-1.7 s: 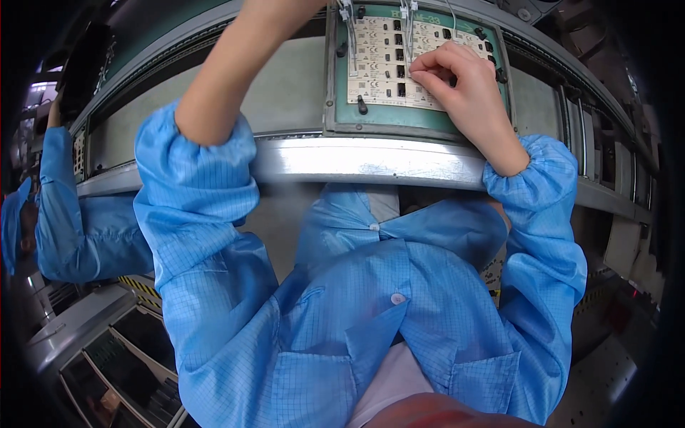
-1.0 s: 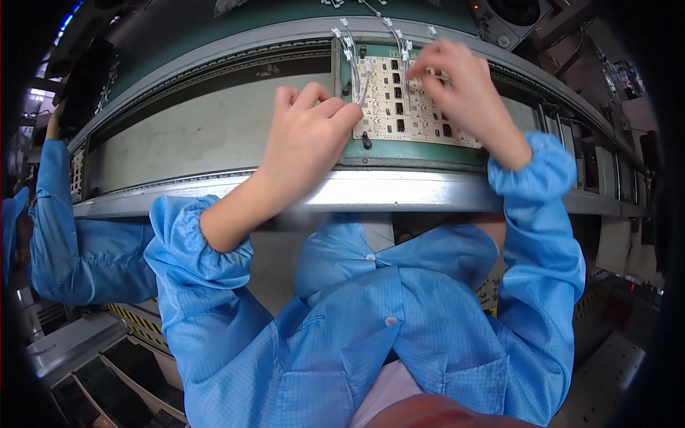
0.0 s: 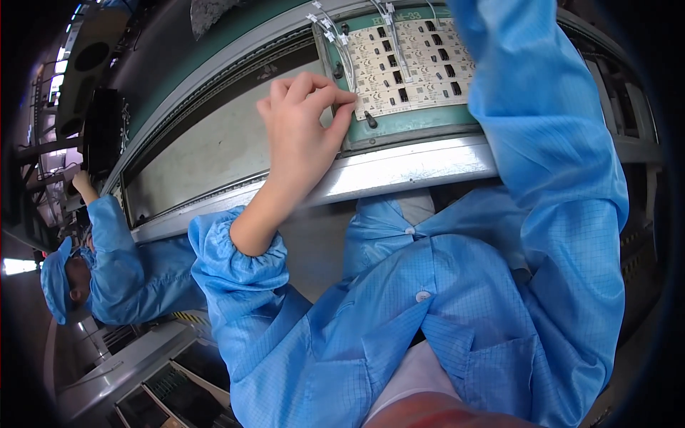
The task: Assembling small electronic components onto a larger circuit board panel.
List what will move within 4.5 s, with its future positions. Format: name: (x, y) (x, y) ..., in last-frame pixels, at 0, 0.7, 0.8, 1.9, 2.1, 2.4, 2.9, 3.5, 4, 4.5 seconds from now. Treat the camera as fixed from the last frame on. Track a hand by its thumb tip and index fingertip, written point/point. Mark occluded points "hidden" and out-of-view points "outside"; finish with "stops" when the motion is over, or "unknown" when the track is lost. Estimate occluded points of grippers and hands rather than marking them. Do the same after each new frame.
gray wire with white connector: hidden hidden hidden (406, 38) (408, 44) (403, 47) (401, 60) (409, 65) stops
left hand: (335, 113)/(338, 106) (349, 111)/(349, 105) (347, 113)/(348, 106) outside outside outside outside outside outside (448, 32)/(446, 28)

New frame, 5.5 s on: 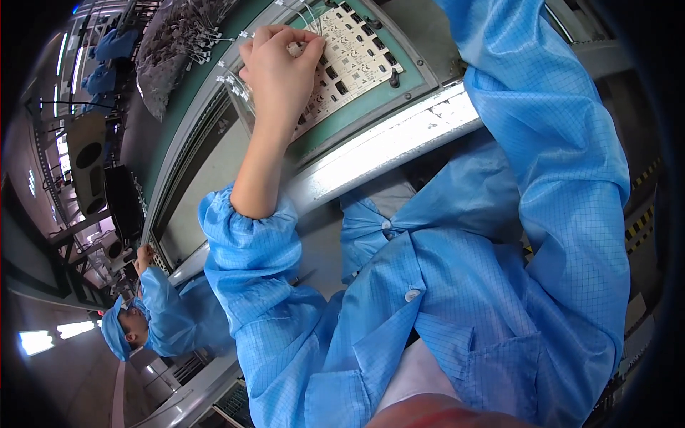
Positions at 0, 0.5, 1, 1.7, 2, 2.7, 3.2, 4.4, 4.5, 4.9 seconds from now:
gray wire with white connector: hidden hidden outside (295, 33) (297, 27) (289, 19) hidden hidden hidden hidden
gray wire with white connector: hidden hidden hidden hidden hidden (286, 26) (348, 37) (330, 22) (329, 30) (326, 31)
left hand: (319, 44)/(312, 41) (339, 56)/(335, 46) (210, 29)/(209, 24) (146, 13)/(161, 2) (176, 0)/outside (302, 70)/(297, 51) (352, 80)/(351, 76) (341, 56)/(338, 54) stops
right hand: outside outside outside (355, 41)/(353, 34) (358, 32)/(355, 28) outside (256, 16)/(257, 10) outside outside outside

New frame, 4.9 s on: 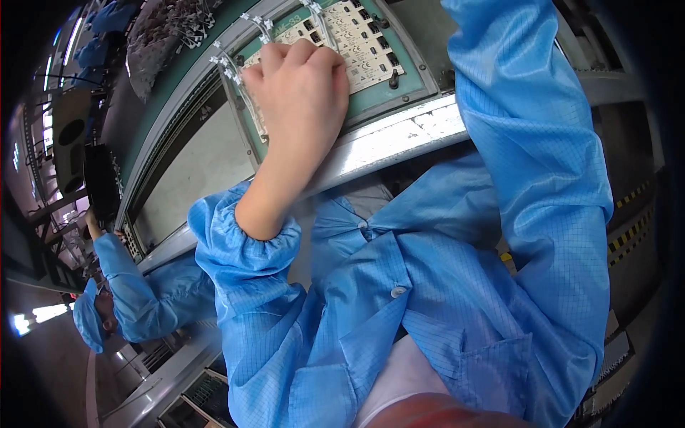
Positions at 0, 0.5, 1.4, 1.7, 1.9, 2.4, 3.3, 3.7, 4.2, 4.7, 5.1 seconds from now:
gray wire with white connector: hidden outside (338, 46) (334, 42) (334, 44) (344, 48) stops
left hand: (338, 66)/(334, 63) (350, 77)/(337, 53) (235, 65)/(231, 50) (231, 67)/(228, 53) (229, 67)/(227, 55) (259, 45)/(254, 30) outside outside outside outside outside
right hand: outside outside (395, 59)/(390, 55) (392, 56)/(386, 53) (392, 58)/(386, 54) outside outside outside outside outside outside

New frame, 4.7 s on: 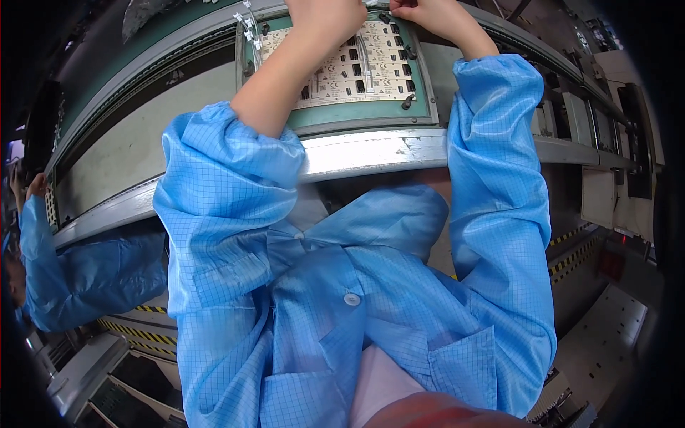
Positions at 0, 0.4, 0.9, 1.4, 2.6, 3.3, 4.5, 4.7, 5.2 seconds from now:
left hand: (353, 8)/(347, 10) (361, 1)/(359, 3) outside (328, 5)/outside (331, 19)/(333, 13) (315, 20)/(305, 17) (313, 13)/(301, 13) (333, 9)/(327, 8) (329, 12)/(321, 13)
right hand: (397, 10)/(395, 5) (393, 7)/(391, 1) outside (355, 15)/(363, 13) (357, 15)/(362, 7) (352, 12)/(360, 2) (348, 11)/(338, 9) (347, 14)/(338, 9) (340, 7)/outside

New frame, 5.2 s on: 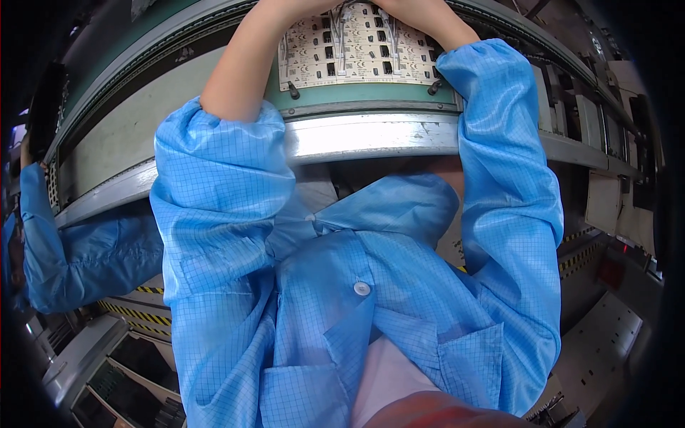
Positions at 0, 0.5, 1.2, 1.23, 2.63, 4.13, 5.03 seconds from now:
left hand: outside outside outside outside outside outside (312, 68)/(319, 24)
right hand: outside outside outside outside outside outside (392, 50)/(366, 22)

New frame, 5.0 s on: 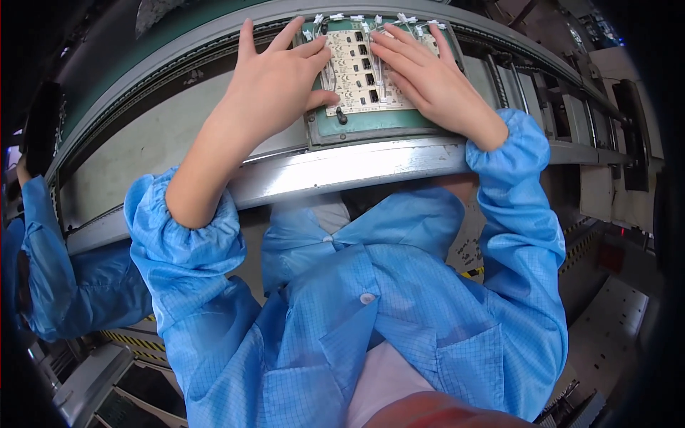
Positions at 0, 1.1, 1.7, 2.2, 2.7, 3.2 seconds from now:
left hand: (324, 93)/(328, 49) (271, 53)/(278, 44) (280, 63)/(285, 54) (282, 71)/(293, 63) (280, 72)/(293, 62) (273, 60)/(282, 50)
right hand: (398, 74)/(373, 47) (436, 85)/(439, 83) (438, 62)/(439, 58) (399, 61)/(400, 57) (410, 90)/(409, 89) (304, 97)/(292, 38)

